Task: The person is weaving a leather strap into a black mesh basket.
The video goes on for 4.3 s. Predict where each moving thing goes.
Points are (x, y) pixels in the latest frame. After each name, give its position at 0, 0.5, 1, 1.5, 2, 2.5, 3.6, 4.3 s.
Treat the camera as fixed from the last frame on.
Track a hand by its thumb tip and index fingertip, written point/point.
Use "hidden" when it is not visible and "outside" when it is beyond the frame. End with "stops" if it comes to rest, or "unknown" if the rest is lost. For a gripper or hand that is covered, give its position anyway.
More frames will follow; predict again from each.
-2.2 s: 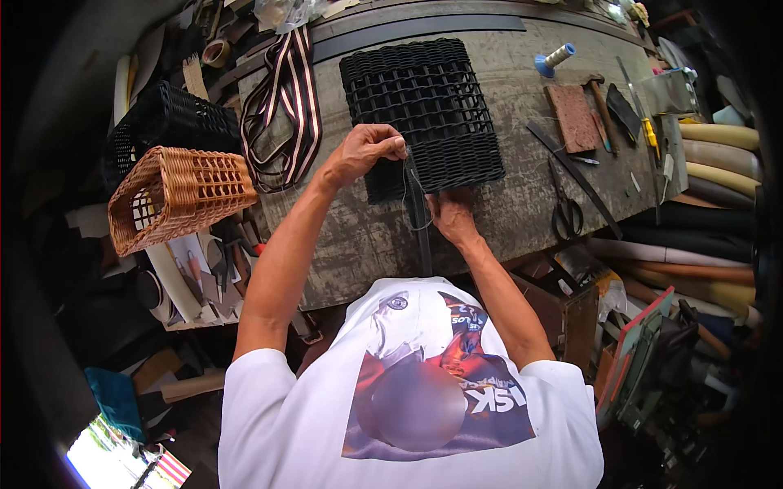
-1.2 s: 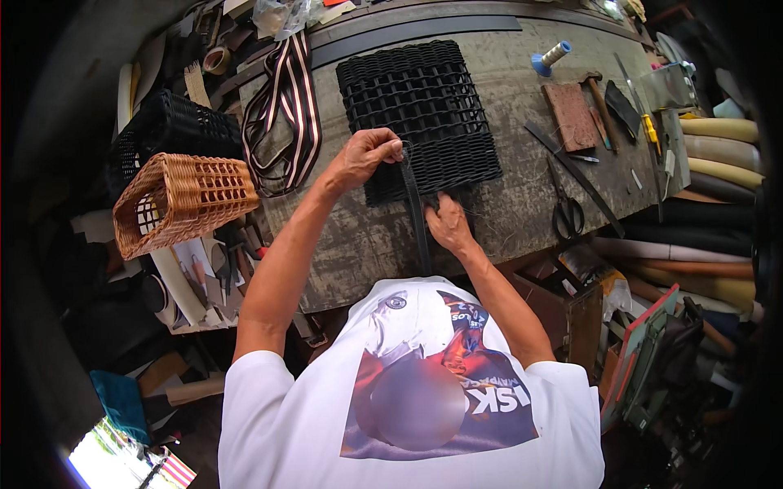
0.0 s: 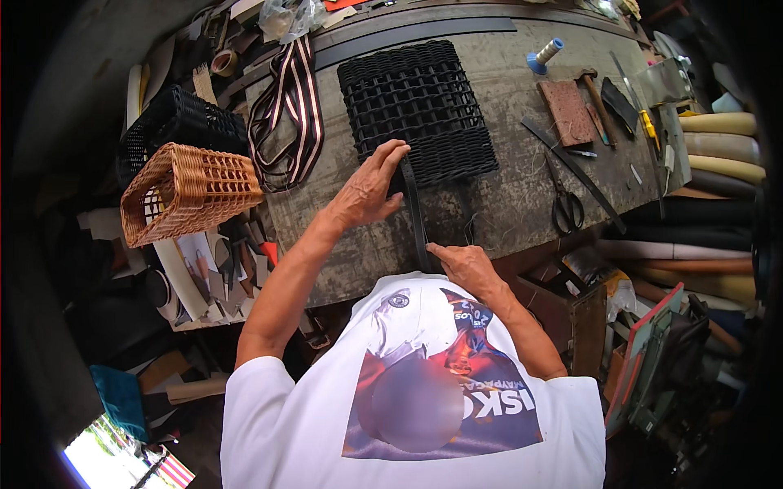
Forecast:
needle with pale thread: (431, 246) (433, 249) (440, 264) (461, 261) (478, 140) (486, 129) (431, 204) (407, 189)
left hand: (396, 189)/(408, 150) (400, 193)/(410, 158) (411, 197)/(423, 193) (409, 189)/(416, 186) (409, 195)/(412, 195) (410, 199)/(414, 201) (390, 228)/(399, 212) (384, 201)/(391, 202)
right hand: (443, 259)/(431, 246) (441, 262)/(433, 251) (451, 279)/(442, 267) (488, 281)/(482, 271) (518, 57)/(509, 57) outside (442, 204)/(437, 202) (413, 188)/(410, 192)

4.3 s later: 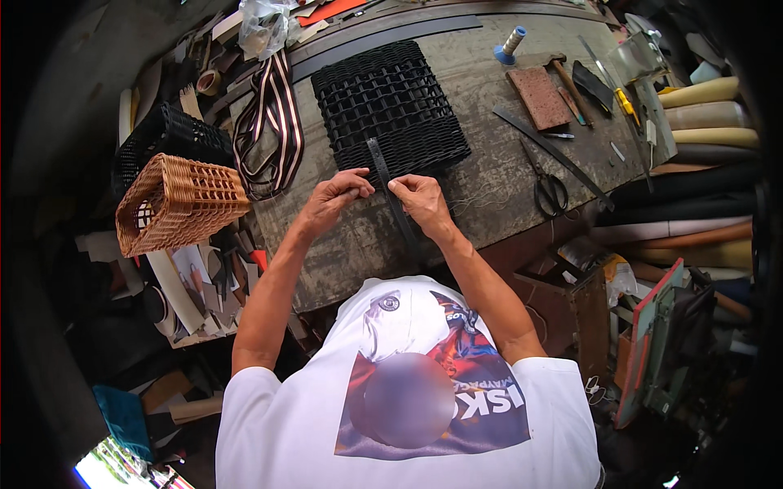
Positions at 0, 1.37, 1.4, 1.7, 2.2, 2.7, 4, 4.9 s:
black woven mesh basket: (389, 110) (391, 110) (391, 109) (390, 109) (392, 128) (396, 139) (406, 156) (408, 157)
black stitched leather strap: (393, 202) (387, 214) stops
needle with pale thread: (384, 183) (380, 182) (379, 181) (421, 201) (390, 189) stops
left hand: (362, 196)/(369, 196) (366, 182)/(381, 167) (366, 182)/(382, 166) (362, 178)/(379, 166) (358, 174)/(375, 164) (354, 173)/(374, 162) (370, 169)/(375, 165) (371, 170)/(376, 166)
right hand: (389, 183)/(388, 187) (386, 192)/(382, 195) (384, 190)/(379, 194) (420, 196)/(415, 193) (396, 183)/(394, 180) (394, 188)/(391, 187) (398, 181)/(395, 181) (390, 174)/(395, 181)

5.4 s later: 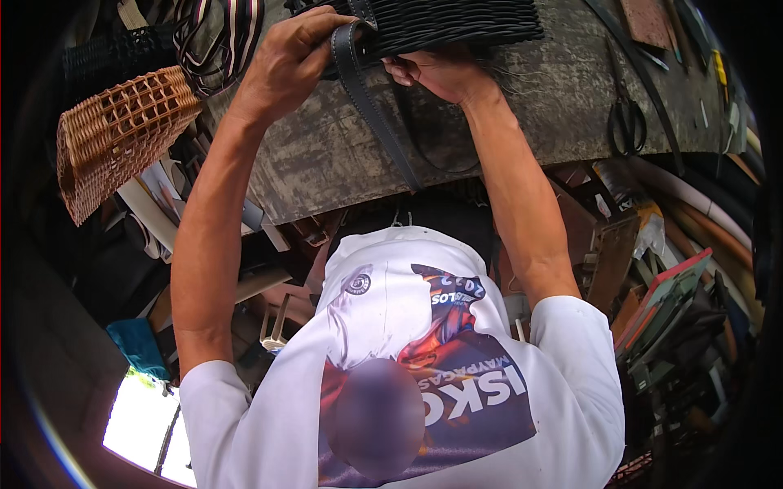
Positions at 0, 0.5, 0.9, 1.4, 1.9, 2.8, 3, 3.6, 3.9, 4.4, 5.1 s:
black woven mesh basket: (422, 16) (422, 8) (416, 1) (418, 2) (418, 8) outside outside outside outside stops
needle with pale thread: (388, 64) (388, 62) (384, 65) (394, 62) (386, 61) hidden hidden hidden (406, 63) (389, 64) (449, 86)
left hand: (320, 38)/(353, 17) (342, 40)/(364, 26) (325, 46)/(365, 27) (343, 41)/(362, 26) (340, 41)/(362, 25) (342, 50)/(370, 31) (345, 50)/(368, 30) (342, 48)/(363, 31) (342, 45)/(362, 29) (341, 43)/(361, 26) (330, 40)/(354, 24)
right hand: (389, 49)/(389, 57) (386, 39)/(389, 55) (383, 37)/(391, 52) (399, 46)/(396, 62) (390, 40)/(408, 57) outside/(419, 16) outside/(435, 7) (402, 44)/(408, 49) (400, 39)/(403, 51) (394, 37)/(384, 40) (451, 95)/(450, 86)

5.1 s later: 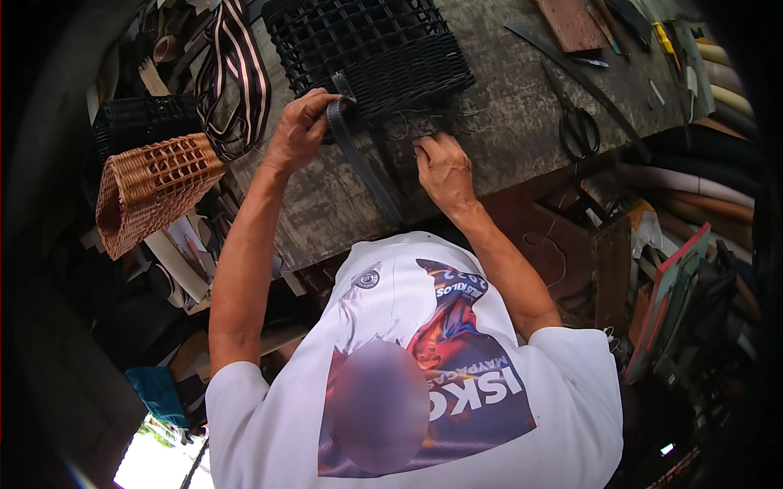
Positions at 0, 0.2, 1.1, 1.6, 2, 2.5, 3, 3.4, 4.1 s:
needle with pale thread: (417, 137) (406, 113) hidden hidden (374, 112) (388, 106) (383, 112) (397, 106) hidden
right hand: (420, 144)/(418, 138) (407, 120)/(407, 122) (369, 80)/(373, 62) (368, 84)/(373, 76) (372, 111)/(364, 99) (392, 109)/(381, 98) (384, 111)/(378, 102) (398, 110)/(398, 106) (374, 100)/(375, 83)

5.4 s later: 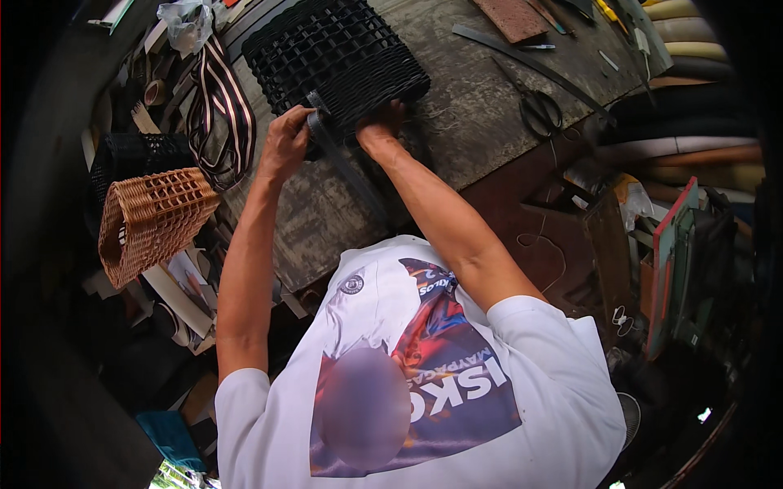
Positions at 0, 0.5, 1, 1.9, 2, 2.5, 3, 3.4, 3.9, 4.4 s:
needle with pale thread: hidden hidden (388, 119) (377, 121) (374, 123) (368, 127) (363, 130) (354, 133) (416, 123) (383, 116)
right hand: (359, 95)/(375, 88) (358, 109)/(368, 98) (388, 114)/(387, 107) (379, 116)/(383, 119) (373, 120)/(376, 119) (366, 128)/(365, 117) (359, 124)/(355, 112) (354, 128)/(349, 119) (446, 145)/(433, 132) (385, 124)/(384, 114)

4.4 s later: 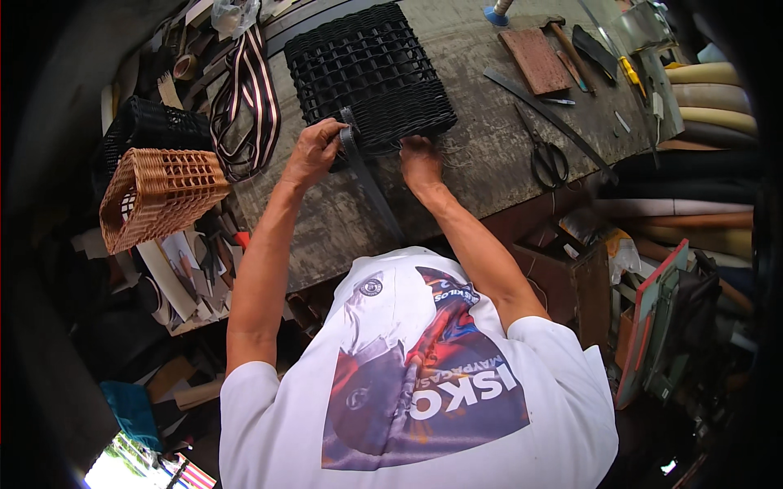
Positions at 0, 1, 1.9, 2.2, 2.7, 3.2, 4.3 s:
black woven mesh basket: (368, 81) (369, 78) (370, 80) (369, 84) (368, 85) (368, 86) (372, 97)
black stitched leather strap: (367, 182) (363, 185) (367, 190) (366, 189) (369, 186) (368, 187) (349, 187)
needle with pale thread: (403, 142) (508, 140) (401, 187) (374, 167) (366, 168) (368, 171) (357, 171)
left hand: (339, 136)/(346, 129) (338, 137)/(343, 134) (335, 150)/(348, 134) (332, 157)/(349, 135) (338, 168)/(350, 139) stops
right hand: (404, 149)/(404, 140) (515, 138)/(520, 135) (420, 183)/(416, 177) (372, 155)/(368, 150) (373, 154)/(365, 148) (380, 156)/(369, 152) (371, 168)/(366, 160)

